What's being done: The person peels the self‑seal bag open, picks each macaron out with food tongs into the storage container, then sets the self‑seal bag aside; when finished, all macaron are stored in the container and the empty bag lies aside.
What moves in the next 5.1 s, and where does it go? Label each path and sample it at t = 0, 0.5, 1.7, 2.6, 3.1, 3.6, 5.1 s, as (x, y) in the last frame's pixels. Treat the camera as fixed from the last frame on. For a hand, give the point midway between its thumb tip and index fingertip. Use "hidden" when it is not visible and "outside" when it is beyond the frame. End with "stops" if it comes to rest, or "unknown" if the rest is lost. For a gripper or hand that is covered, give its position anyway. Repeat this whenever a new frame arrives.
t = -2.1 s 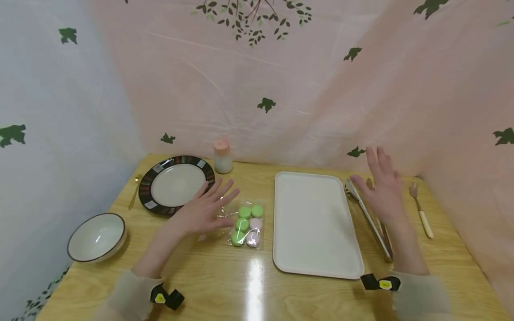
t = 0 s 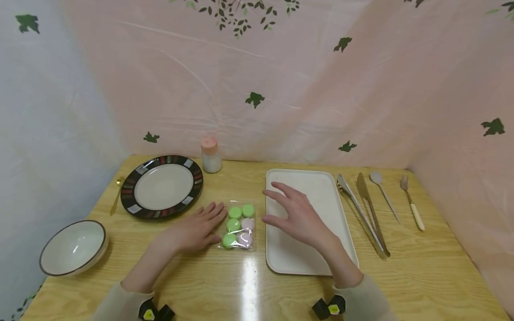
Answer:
right hand: (263, 206) (254, 232) (252, 250) (251, 244) (250, 245) (250, 244) (255, 239)

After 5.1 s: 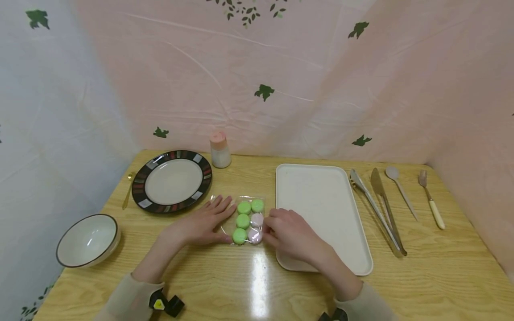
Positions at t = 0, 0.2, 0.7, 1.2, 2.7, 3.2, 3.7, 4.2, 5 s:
right hand: (264, 236) (265, 235) (263, 235) (272, 234) (264, 231) (267, 227) (269, 221) (265, 220) (265, 218)

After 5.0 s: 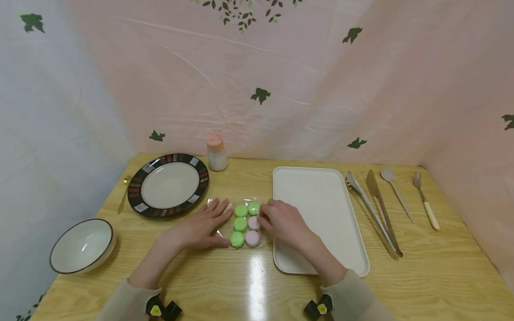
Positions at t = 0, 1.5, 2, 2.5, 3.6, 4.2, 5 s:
right hand: (262, 221) (273, 213) (280, 210) (325, 196) (366, 197) stops

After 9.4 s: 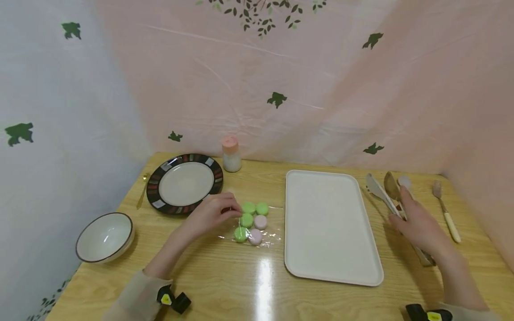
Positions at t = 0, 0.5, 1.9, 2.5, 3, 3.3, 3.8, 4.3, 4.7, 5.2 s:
metal food tongs: (400, 216) (361, 198) (316, 214) (314, 213) (304, 220) (296, 218) (295, 216) (297, 216) (297, 217) (318, 206)
pink macaron: (260, 222) (258, 221) (255, 217) (253, 216) (253, 216) (253, 216) (252, 215) (255, 216) (255, 216) (274, 202)
left hand: (243, 214) (242, 209) (236, 201) stops
right hand: (394, 198) (354, 196) (306, 219) (303, 220) (296, 226) (289, 225) (287, 223) (288, 224) (289, 225) (310, 211)

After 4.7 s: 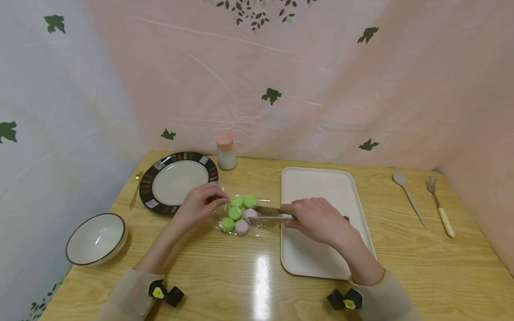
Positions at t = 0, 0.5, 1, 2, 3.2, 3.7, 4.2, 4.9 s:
metal food tongs: (293, 215) (314, 204) (338, 189) (341, 192) (320, 204) (295, 210) (292, 206) (292, 205)
pink macaron: (251, 215) (270, 200) (301, 181) (303, 182) (302, 187) stops
right hand: (285, 223) (306, 208) (334, 192) (336, 194) (310, 204) (288, 219) (283, 212) (282, 212)

